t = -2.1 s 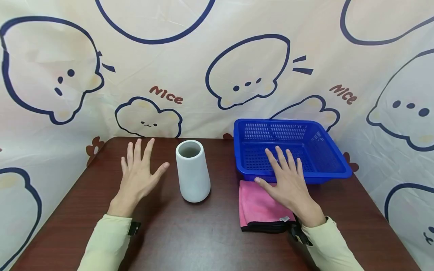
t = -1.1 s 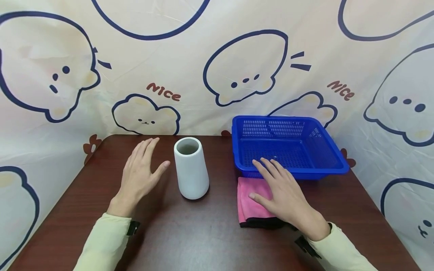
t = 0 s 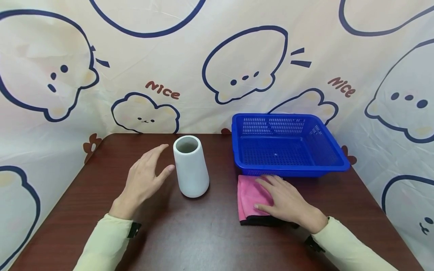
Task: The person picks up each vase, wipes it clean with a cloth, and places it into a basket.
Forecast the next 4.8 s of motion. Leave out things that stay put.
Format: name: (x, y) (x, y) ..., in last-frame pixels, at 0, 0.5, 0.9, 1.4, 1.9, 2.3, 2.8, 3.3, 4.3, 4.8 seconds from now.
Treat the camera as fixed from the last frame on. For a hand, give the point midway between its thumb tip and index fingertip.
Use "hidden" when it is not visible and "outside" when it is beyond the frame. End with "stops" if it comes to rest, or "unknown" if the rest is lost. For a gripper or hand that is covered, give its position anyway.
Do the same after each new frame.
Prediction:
pink cloth with black trim: (260, 199) (260, 199) (260, 199) (260, 199) (260, 197) (259, 195) (259, 193) (258, 194) (249, 195) (246, 193)
left hand: (166, 155) (171, 157) (172, 158) (174, 158) (175, 158) (175, 158) (177, 155) (181, 155) (184, 159) (184, 159)
right hand: (250, 192) (252, 196) (252, 200) (254, 204) (252, 201) (253, 198) (254, 196) (254, 197) (246, 198) (242, 196)

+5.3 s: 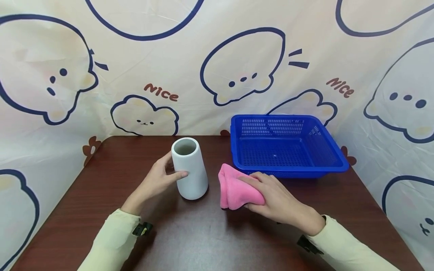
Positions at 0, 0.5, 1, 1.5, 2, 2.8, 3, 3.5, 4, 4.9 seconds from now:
pink cloth with black trim: (239, 189) (231, 182) (225, 175) (219, 170) (214, 169) (209, 176) (209, 179) (209, 184) (210, 188) (212, 197)
right hand: (236, 192) (229, 185) (223, 178) (219, 173) (213, 172) (207, 178) (207, 181) (208, 186) (209, 190) (212, 197)

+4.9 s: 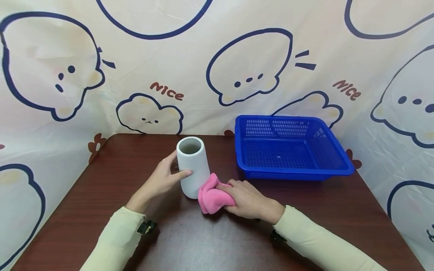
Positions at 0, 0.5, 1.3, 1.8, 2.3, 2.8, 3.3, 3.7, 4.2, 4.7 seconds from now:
pink cloth with black trim: (215, 196) (216, 200) (218, 201) (219, 201) (222, 201) (223, 198) (224, 196) (223, 195) (223, 190) (224, 182)
right hand: (216, 197) (218, 202) (219, 205) (220, 203) (223, 202) (223, 200) (223, 198) (223, 197) (222, 192) (223, 184)

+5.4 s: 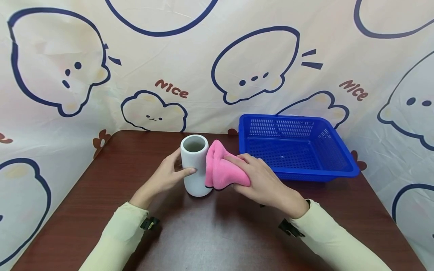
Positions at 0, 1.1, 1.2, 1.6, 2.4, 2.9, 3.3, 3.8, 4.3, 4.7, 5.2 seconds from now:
pink cloth with black trim: (224, 169) (217, 167) (217, 167) (216, 168) (215, 172) (215, 175) (216, 178) (216, 181) (216, 184) (216, 186) (217, 190)
right hand: (225, 171) (217, 169) (216, 170) (215, 171) (215, 174) (215, 177) (216, 179) (216, 182) (217, 186) (217, 188) (218, 190)

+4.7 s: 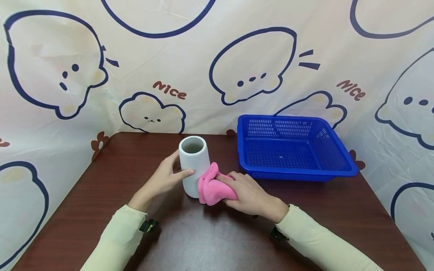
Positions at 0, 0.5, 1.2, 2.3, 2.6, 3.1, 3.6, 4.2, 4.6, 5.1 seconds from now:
pink cloth with black trim: (215, 187) (216, 191) (215, 193) (217, 200) (217, 201) (218, 201) (219, 201) (222, 200) (224, 199) (225, 197)
right hand: (216, 189) (217, 191) (217, 194) (218, 202) (218, 203) (219, 204) (221, 204) (223, 203) (224, 201) (225, 198)

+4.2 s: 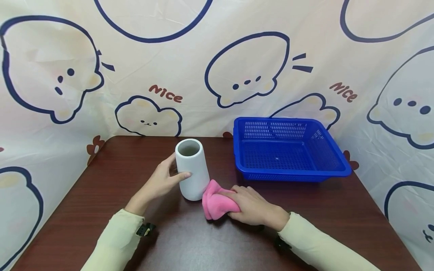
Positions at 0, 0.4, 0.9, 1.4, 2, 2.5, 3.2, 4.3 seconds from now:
pink cloth with black trim: (219, 202) (220, 201) (222, 199) (221, 196) (219, 186) (220, 180) (219, 172) (213, 171)
right hand: (220, 205) (221, 203) (222, 200) (221, 198) (218, 188) (219, 181) (218, 173) (211, 173)

